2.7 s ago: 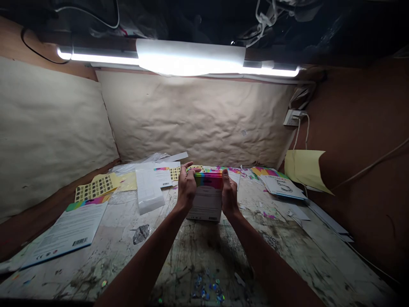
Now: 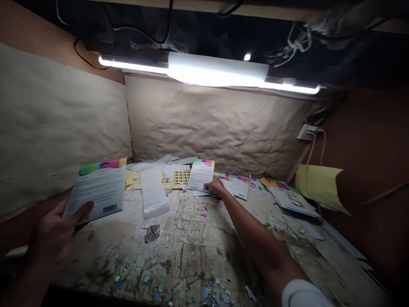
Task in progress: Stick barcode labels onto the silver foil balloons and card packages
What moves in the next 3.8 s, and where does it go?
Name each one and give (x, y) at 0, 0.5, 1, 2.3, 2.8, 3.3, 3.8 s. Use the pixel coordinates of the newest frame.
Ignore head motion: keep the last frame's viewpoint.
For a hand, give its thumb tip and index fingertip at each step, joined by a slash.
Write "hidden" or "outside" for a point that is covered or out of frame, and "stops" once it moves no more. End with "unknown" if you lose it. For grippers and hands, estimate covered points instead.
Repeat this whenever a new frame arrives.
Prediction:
stack of card packages with rainbow headers: (202, 176) (231, 177) (229, 184) (209, 199) (224, 204) (231, 211) (230, 228)
card package with rainbow header: (97, 191) (198, 168) (220, 186) hidden hidden hidden hidden
left hand: (95, 200)/(91, 192) (192, 175)/(191, 174) (212, 188)/(209, 188) (207, 192)/(204, 190) (225, 207)/(219, 194) (228, 200)/(223, 190) (227, 213)/(222, 200)
right hand: (207, 177)/(208, 177) (233, 175)/(232, 176) (231, 188)/(231, 186) (246, 169)/(243, 169) (237, 206)/(237, 194) (237, 209)/(235, 199) (221, 189)/(221, 185)

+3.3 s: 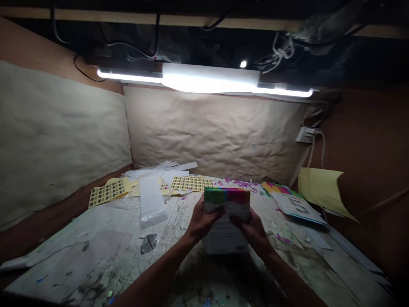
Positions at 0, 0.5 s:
stack of card packages with rainbow headers: (227, 220) (227, 238)
left hand: (222, 208)/(219, 197) (224, 222)/(218, 207)
right hand: (232, 218)/(232, 207) (218, 196)/(218, 192)

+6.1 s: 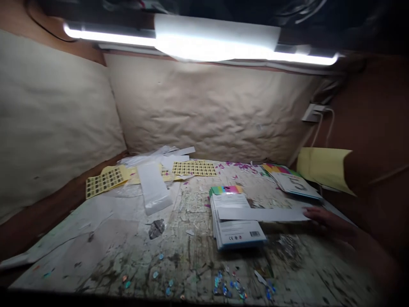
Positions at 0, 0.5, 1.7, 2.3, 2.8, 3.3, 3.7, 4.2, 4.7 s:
pack of white label sheets: (154, 187) (154, 187) (154, 187) (156, 191) (161, 168) (156, 171) (164, 171) (158, 173) (172, 179)

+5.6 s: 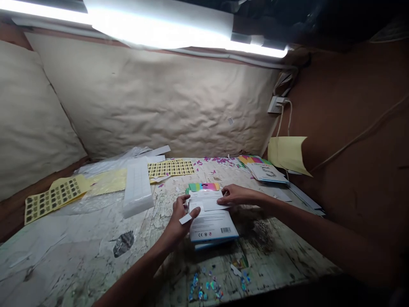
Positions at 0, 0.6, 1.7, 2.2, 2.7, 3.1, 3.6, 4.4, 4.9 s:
stack of card packages with rainbow headers: (210, 215) (200, 188) (191, 190) (187, 189) (195, 193) (192, 193) (193, 194) stops
long white paper strip: (214, 203) (216, 197) (245, 185) (196, 193) (198, 202) (195, 199) (196, 202) stops
small white sticker label: (185, 219) (178, 219) (175, 207) (171, 208) (174, 212) (175, 210) (175, 213) (174, 214) (178, 212)
left hand: (197, 204)/(189, 196) (194, 200)/(171, 173) (192, 194)/(181, 183) (189, 195)/(179, 184) (193, 203)/(188, 188) (193, 200)/(187, 187) (193, 205)/(187, 189) (194, 207)/(190, 193) (195, 205)/(191, 192)
right hand: (218, 202)/(223, 201) (210, 199)/(208, 188) (205, 187)/(204, 175) (200, 188)/(199, 175) (201, 200)/(200, 183) (200, 195)/(205, 184) (202, 199)/(199, 187) (200, 207)/(196, 195) (202, 206)/(196, 190)

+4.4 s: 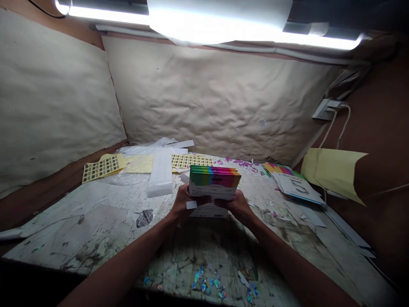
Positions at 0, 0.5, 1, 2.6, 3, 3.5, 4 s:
stack of card packages with rainbow headers: (212, 191) (214, 191) (212, 190) (221, 190) (220, 194) (218, 199) (217, 199)
long white paper strip: (211, 201) (214, 200) (213, 198) (198, 173) (191, 178) (213, 195) (216, 200)
small white sticker label: (191, 205) (194, 204) (193, 201) (175, 192) (180, 195) (187, 199) (193, 205)
left hand: (211, 203)/(209, 188) (212, 202)/(209, 187) (212, 200)/(210, 185) (190, 175)/(193, 179) (190, 178)/(195, 185) (206, 191)/(210, 195) (210, 196)/(209, 189)
right hand: (216, 205)/(214, 192) (219, 204)/(215, 187) (218, 198)/(215, 187) (227, 193)/(223, 184) (229, 193)/(221, 186) (223, 198)/(218, 191) (219, 203)/(216, 194)

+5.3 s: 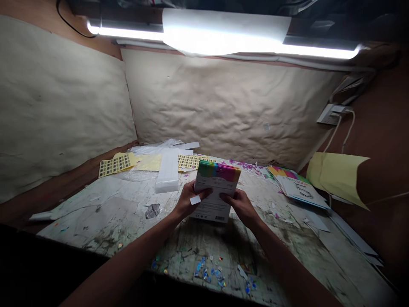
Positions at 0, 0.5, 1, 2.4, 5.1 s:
stack of card packages with rainbow headers: (215, 192) (209, 187) (207, 188) (213, 170) hidden
long white paper strip: (215, 194) (205, 193) (209, 190) hidden hidden
small white sticker label: (195, 200) (195, 197) (209, 184) hidden hidden
left hand: (211, 191)/(209, 186) (209, 189)/(207, 184) (206, 186)/(204, 181) (203, 181)/(193, 167) unknown
right hand: (222, 196)/(217, 189) (208, 193)/(204, 189) (212, 185)/(212, 187) (219, 186)/(220, 176) outside

